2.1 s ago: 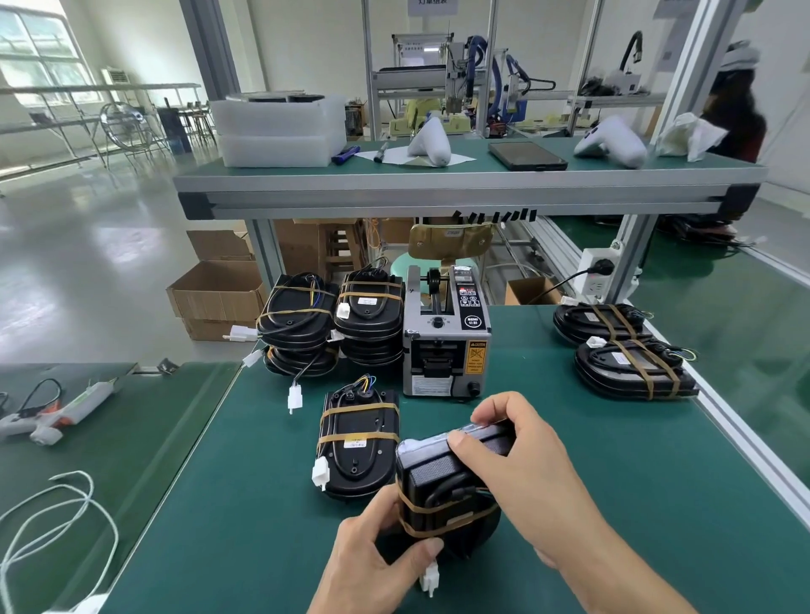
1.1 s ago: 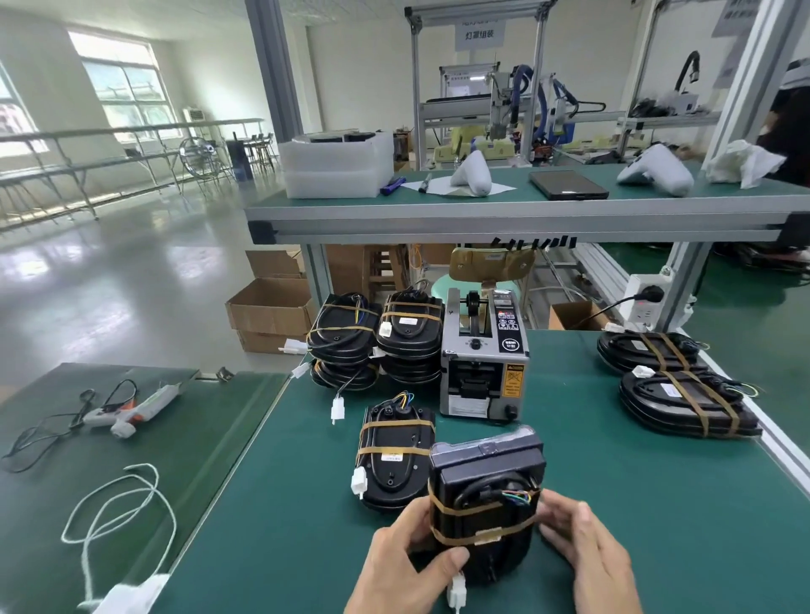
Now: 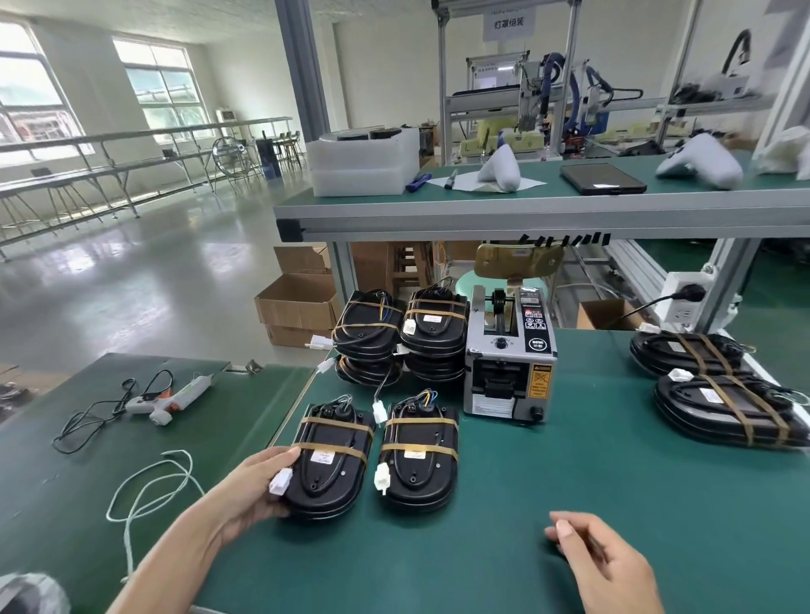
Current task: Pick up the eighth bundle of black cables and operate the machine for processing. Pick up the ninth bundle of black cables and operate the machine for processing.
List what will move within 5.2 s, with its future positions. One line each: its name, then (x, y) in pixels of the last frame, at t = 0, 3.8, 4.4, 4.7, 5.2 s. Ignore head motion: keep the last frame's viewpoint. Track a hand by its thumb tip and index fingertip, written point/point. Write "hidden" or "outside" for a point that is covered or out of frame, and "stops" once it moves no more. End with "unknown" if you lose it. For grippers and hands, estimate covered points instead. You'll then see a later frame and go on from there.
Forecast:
black banded cable unit with white plug: (728, 410) hidden (538, 516) (536, 519) (531, 527)

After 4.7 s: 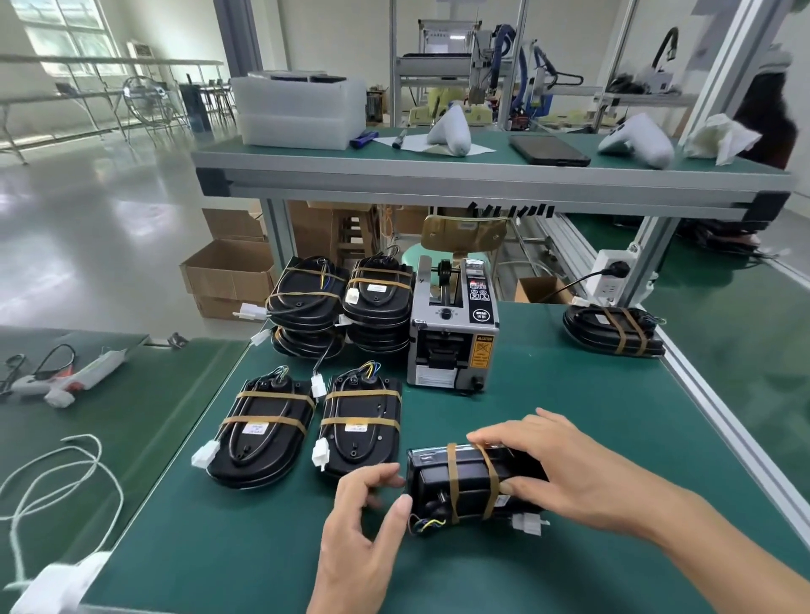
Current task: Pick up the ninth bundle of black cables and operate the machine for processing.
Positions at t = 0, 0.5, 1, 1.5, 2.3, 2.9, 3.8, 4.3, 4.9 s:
black banded cable unit with white plug: (475, 484) (470, 492) (472, 488) (473, 492) (472, 494) (467, 495) (466, 494) (471, 500) (471, 499)
small piece of black tape: hidden hidden hidden hidden hidden hidden (449, 402) (430, 482) (428, 485)
left hand: (403, 505)/(393, 467) (413, 496)/(407, 458) (425, 506)/(417, 465) (432, 509)/(425, 467) (429, 519)/(430, 478) (427, 522)/(427, 479) (432, 519)/(427, 479) (431, 522)/(429, 486) (437, 515)/(431, 480)
right hand: (500, 478)/(472, 433) (500, 489)/(465, 441) (502, 488)/(468, 444) (505, 488)/(464, 445) (454, 354)/(451, 351) (449, 348)/(455, 352) (455, 401)/(454, 404) (434, 479)/(432, 483) (432, 480)/(430, 484)

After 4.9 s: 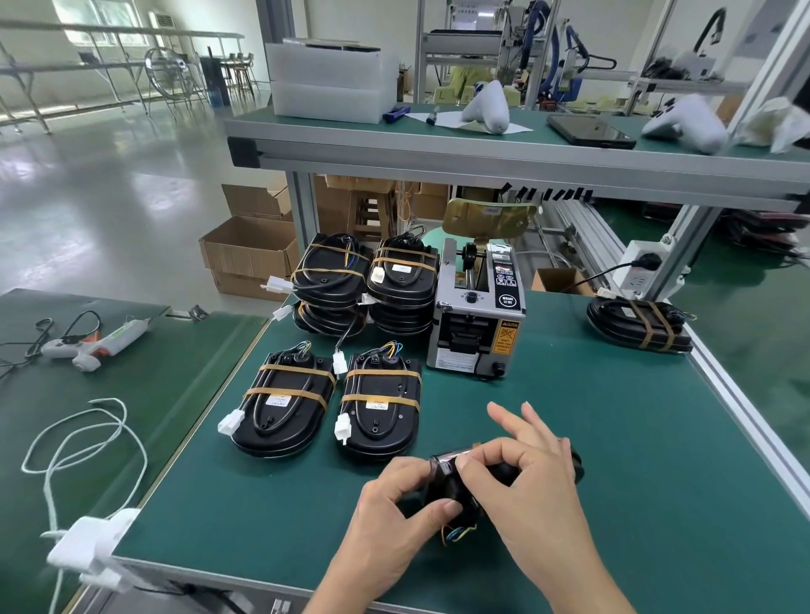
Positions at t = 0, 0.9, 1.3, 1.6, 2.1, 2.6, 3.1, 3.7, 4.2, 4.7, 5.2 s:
small piece of black tape: hidden hidden hidden hidden hidden hidden hidden hidden (440, 346) (493, 353) (556, 423)
right hand: (456, 460)/(455, 463) (454, 462)/(467, 478) (460, 459)/(469, 452) (460, 460)/(467, 450) (512, 392)/(508, 388) (480, 352)/(476, 343) (466, 334)/(474, 338) (463, 332)/(464, 332) (442, 355)/(442, 357) (500, 372)/(495, 362) (564, 419)/(572, 449)

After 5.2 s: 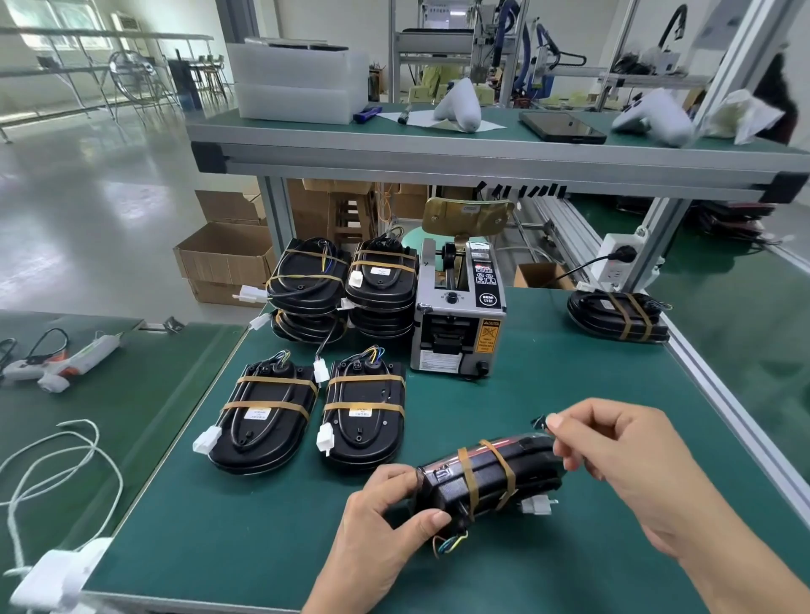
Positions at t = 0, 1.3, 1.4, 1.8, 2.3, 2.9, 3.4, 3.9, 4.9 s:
black banded cable unit with white plug: (489, 477) (486, 473) (487, 473) (488, 476) (486, 471) (499, 451) (448, 476) (465, 480) (461, 475)
small piece of black tape: (539, 423) (524, 437) (524, 438) hidden hidden hidden hidden hidden hidden
left hand: (448, 507)/(440, 473) (447, 506)/(440, 474) (447, 504)/(440, 474) (449, 506)/(442, 473) (443, 498)/(439, 467) (425, 486)/(427, 448) (447, 503)/(431, 463) (447, 500)/(431, 450) (445, 500)/(428, 449)
right hand: (548, 418)/(557, 448) (528, 437)/(543, 456) (527, 436)/(536, 436) (519, 435)/(516, 423) (543, 413)/(520, 409) (521, 410)/(514, 392) (411, 459)/(424, 425) (465, 340)/(459, 337) (450, 333)/(453, 336)

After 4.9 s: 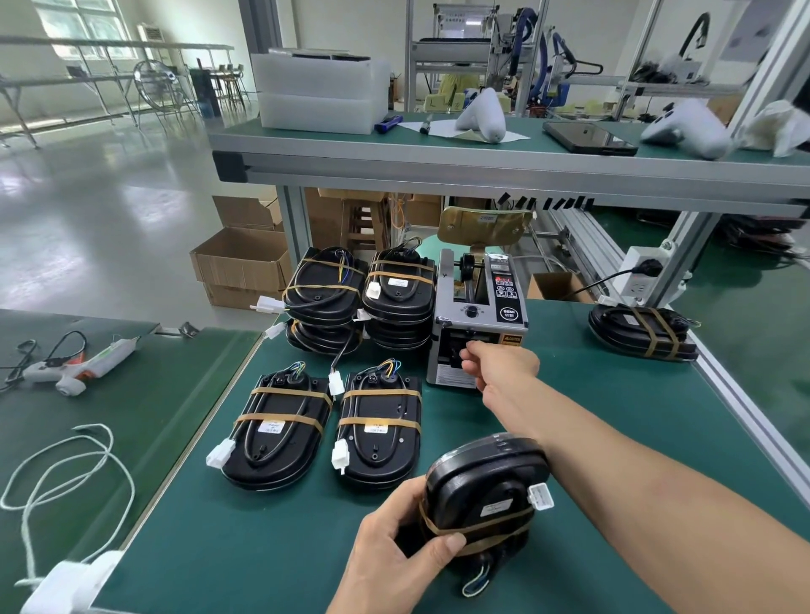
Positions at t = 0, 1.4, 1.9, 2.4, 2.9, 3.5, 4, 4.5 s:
black banded cable unit with white plug: (482, 501) (488, 507) (486, 506) (486, 507) (485, 508) (483, 507) (483, 504) (501, 502)
small piece of black tape: hidden (529, 438) (513, 450) (507, 453) (508, 454) hidden hidden hidden
right hand: (469, 347)/(472, 350) (535, 439)/(542, 456) (512, 449)/(526, 475) (505, 453)/(518, 471) (508, 452)/(517, 465) (503, 448)/(512, 445) (530, 450)/(502, 440) (513, 435)/(500, 431)

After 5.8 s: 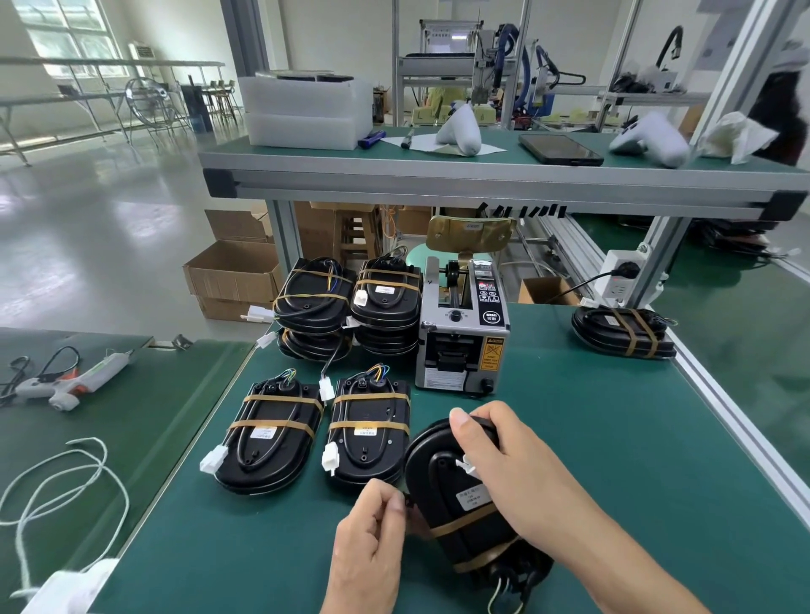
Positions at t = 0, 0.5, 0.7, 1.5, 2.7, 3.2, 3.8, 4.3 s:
black banded cable unit with white plug: (472, 503) (468, 513) (454, 513) (488, 520) (480, 519) (487, 524) (476, 525) (473, 524)
small piece of black tape: hidden hidden hidden hidden hidden (481, 450) (469, 476) (465, 476)
left hand: (392, 493)/(401, 516) (378, 527)/(397, 519) (380, 504)/(404, 503) (442, 521)/(426, 482) (445, 519)/(424, 484) (443, 529)/(427, 494) stops
right hand: (462, 404)/(461, 435) (443, 425)/(458, 451) (426, 442)/(450, 460) (447, 363)/(447, 389) (454, 352)/(461, 357) (477, 437)/(489, 456) (467, 468)/(471, 486) (465, 468)/(473, 496)

